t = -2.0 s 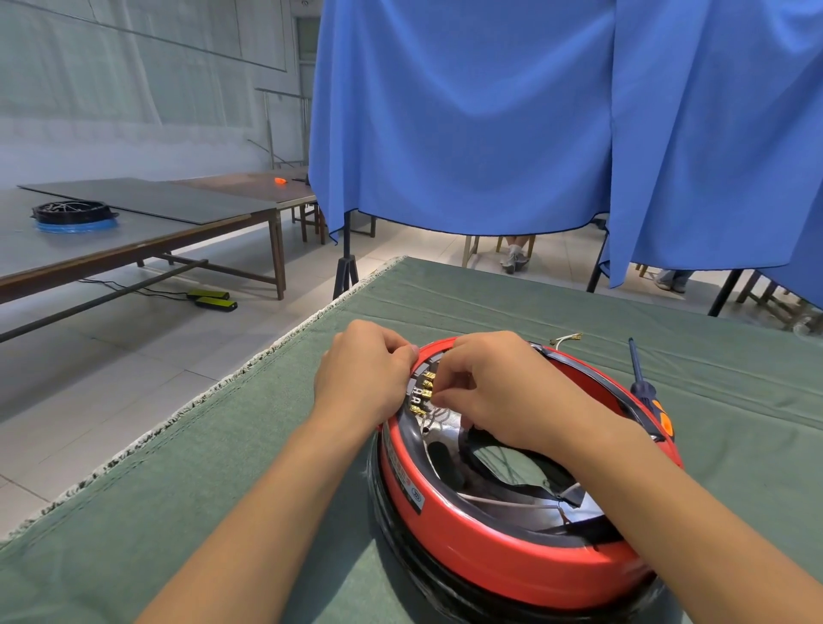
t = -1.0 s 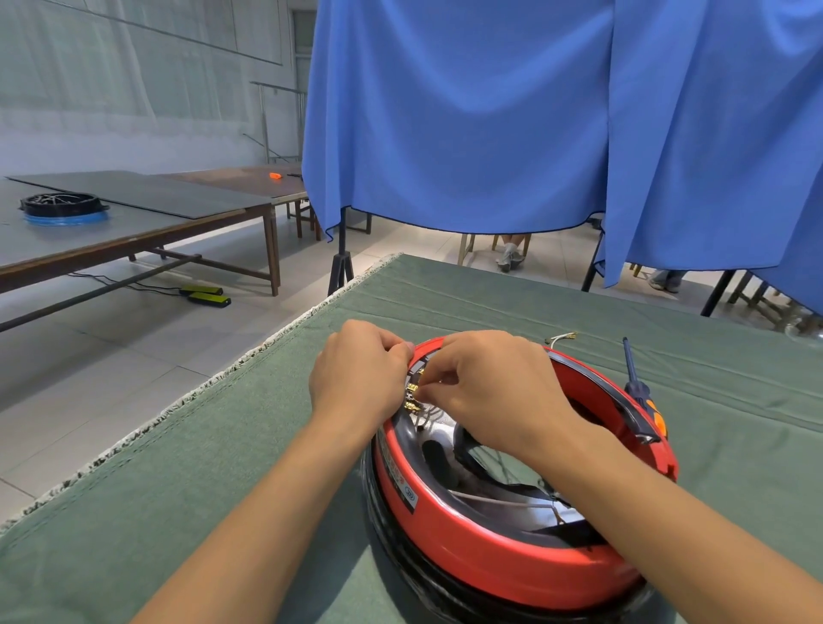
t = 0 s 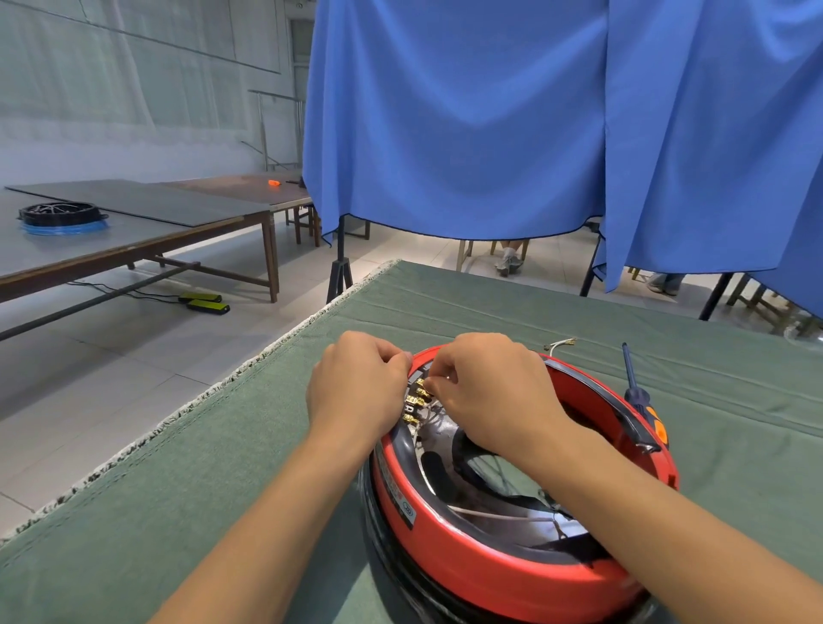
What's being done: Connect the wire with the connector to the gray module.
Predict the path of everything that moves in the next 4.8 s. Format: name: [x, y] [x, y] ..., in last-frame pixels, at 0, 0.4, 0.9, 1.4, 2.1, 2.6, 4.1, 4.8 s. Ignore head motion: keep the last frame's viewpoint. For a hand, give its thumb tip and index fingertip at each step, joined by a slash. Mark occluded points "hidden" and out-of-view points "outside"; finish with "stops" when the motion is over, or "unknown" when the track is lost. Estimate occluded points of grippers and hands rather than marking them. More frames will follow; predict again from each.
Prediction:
round red and black appliance base: [514, 489] [514, 490] [521, 448] [525, 449] [527, 471] [537, 487] stops
long white wire with brass connectors: [557, 344] [557, 344] [560, 343] [563, 342] [568, 339] [513, 305] [480, 382] [496, 382]
left hand: [405, 348]/[412, 363] [414, 362]/[419, 367] [437, 365]/[440, 356] [436, 361]/[437, 355] [437, 362]/[437, 357] [429, 324]/[448, 310] [487, 328]/[481, 366] [492, 364]/[486, 370]
right hand: [427, 363]/[428, 374] [429, 365]/[427, 373] [583, 347]/[569, 350] [563, 368]/[561, 371] [577, 368]/[600, 389] [517, 372]/[527, 382] [524, 352]/[522, 370] [500, 357]/[510, 363]

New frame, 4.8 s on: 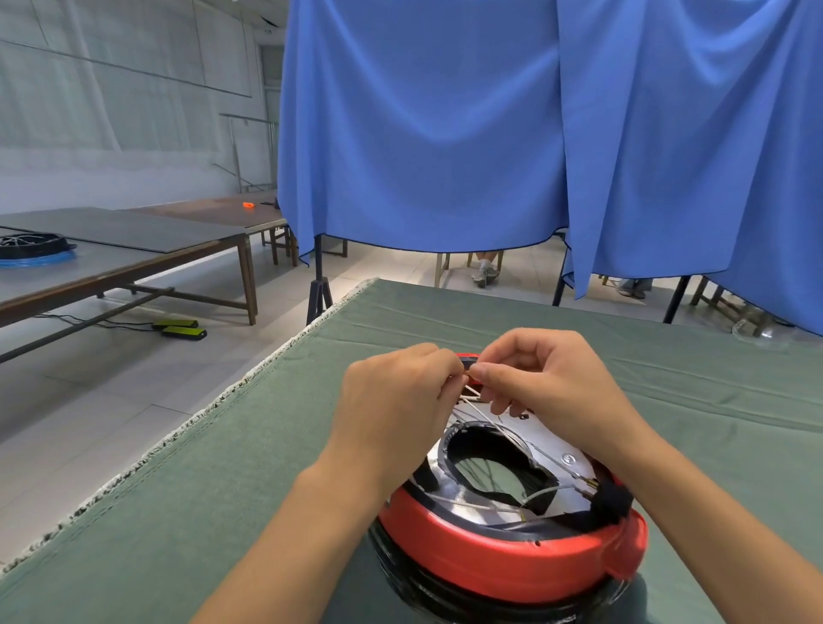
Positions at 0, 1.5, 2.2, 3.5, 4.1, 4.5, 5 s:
round red and black appliance base: [504, 495] [459, 484] [455, 483] [447, 482] [456, 484] [481, 461] [476, 437]
long white wire with brass connectors: [465, 392] [514, 439] [522, 444] hidden [495, 482] stops
left hand: [461, 376]/[456, 382] [548, 455]/[561, 465] [556, 456]/[565, 470] [562, 457]/[566, 469] [518, 379]/[511, 399] [402, 376]/[404, 355] [384, 374]/[402, 350]
right hand: [468, 369]/[477, 374] [524, 380]/[508, 377] [526, 380]/[506, 374] [529, 381]/[505, 375] [533, 382]/[510, 377] [558, 370]/[573, 402] [521, 353]/[510, 345]

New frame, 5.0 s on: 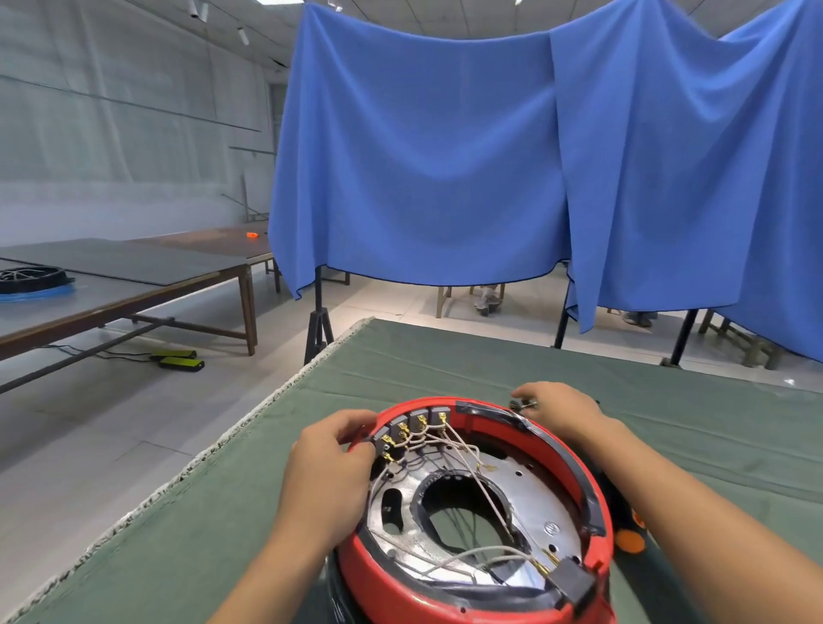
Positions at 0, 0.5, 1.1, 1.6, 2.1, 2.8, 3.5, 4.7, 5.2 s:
round red and black appliance base: [469, 521] [465, 529] [491, 581] [492, 604] [492, 604] [499, 592] [502, 593] stops
short white wire with brass connectors: [521, 403] [522, 406] [412, 442] [398, 448] [405, 458] [414, 488] [401, 493] stops
left hand: [366, 445]/[387, 417] [367, 445]/[383, 422] [369, 448]/[384, 451] [376, 445]/[398, 453] [397, 434]/[398, 477] [378, 448]/[395, 441] [373, 447]/[391, 435] stops
right hand: [521, 407]/[510, 397] [522, 386]/[523, 394] [396, 434]/[394, 452] [404, 440]/[398, 456] [400, 454]/[400, 459] [418, 465]/[420, 476] [408, 464]/[415, 476] [409, 479]/[421, 484] [403, 472]/[412, 474]

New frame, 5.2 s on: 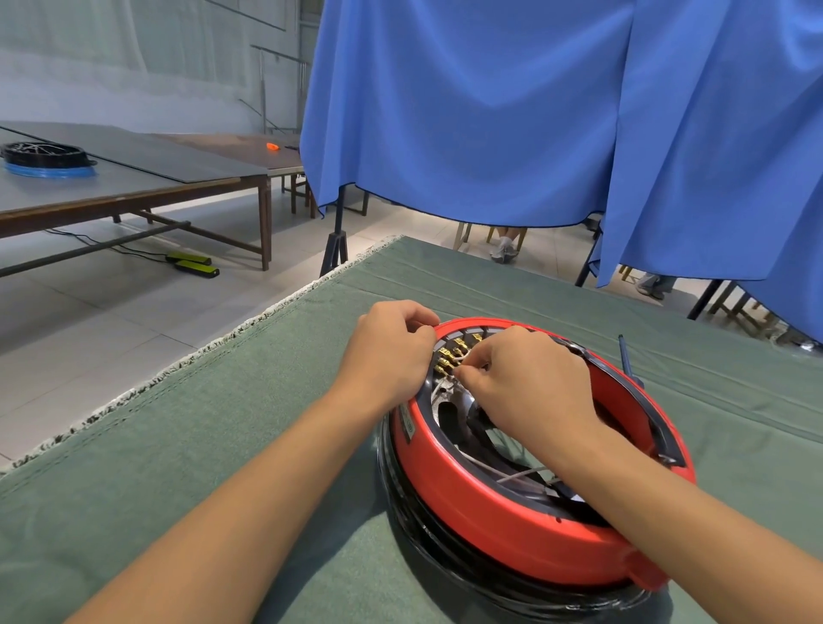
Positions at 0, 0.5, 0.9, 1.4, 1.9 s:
short white wire with brass connectors: [450, 372] [447, 371] [445, 370] [452, 362] [488, 373]
left hand: [424, 327]/[441, 322] [424, 326]/[439, 318] [421, 327]/[437, 320] [430, 332]/[430, 351] [452, 360]/[444, 350]
right hand: [451, 351]/[456, 357] [453, 356]/[449, 365] [448, 352]/[445, 356] [460, 342]/[462, 353] [559, 402]/[572, 448]

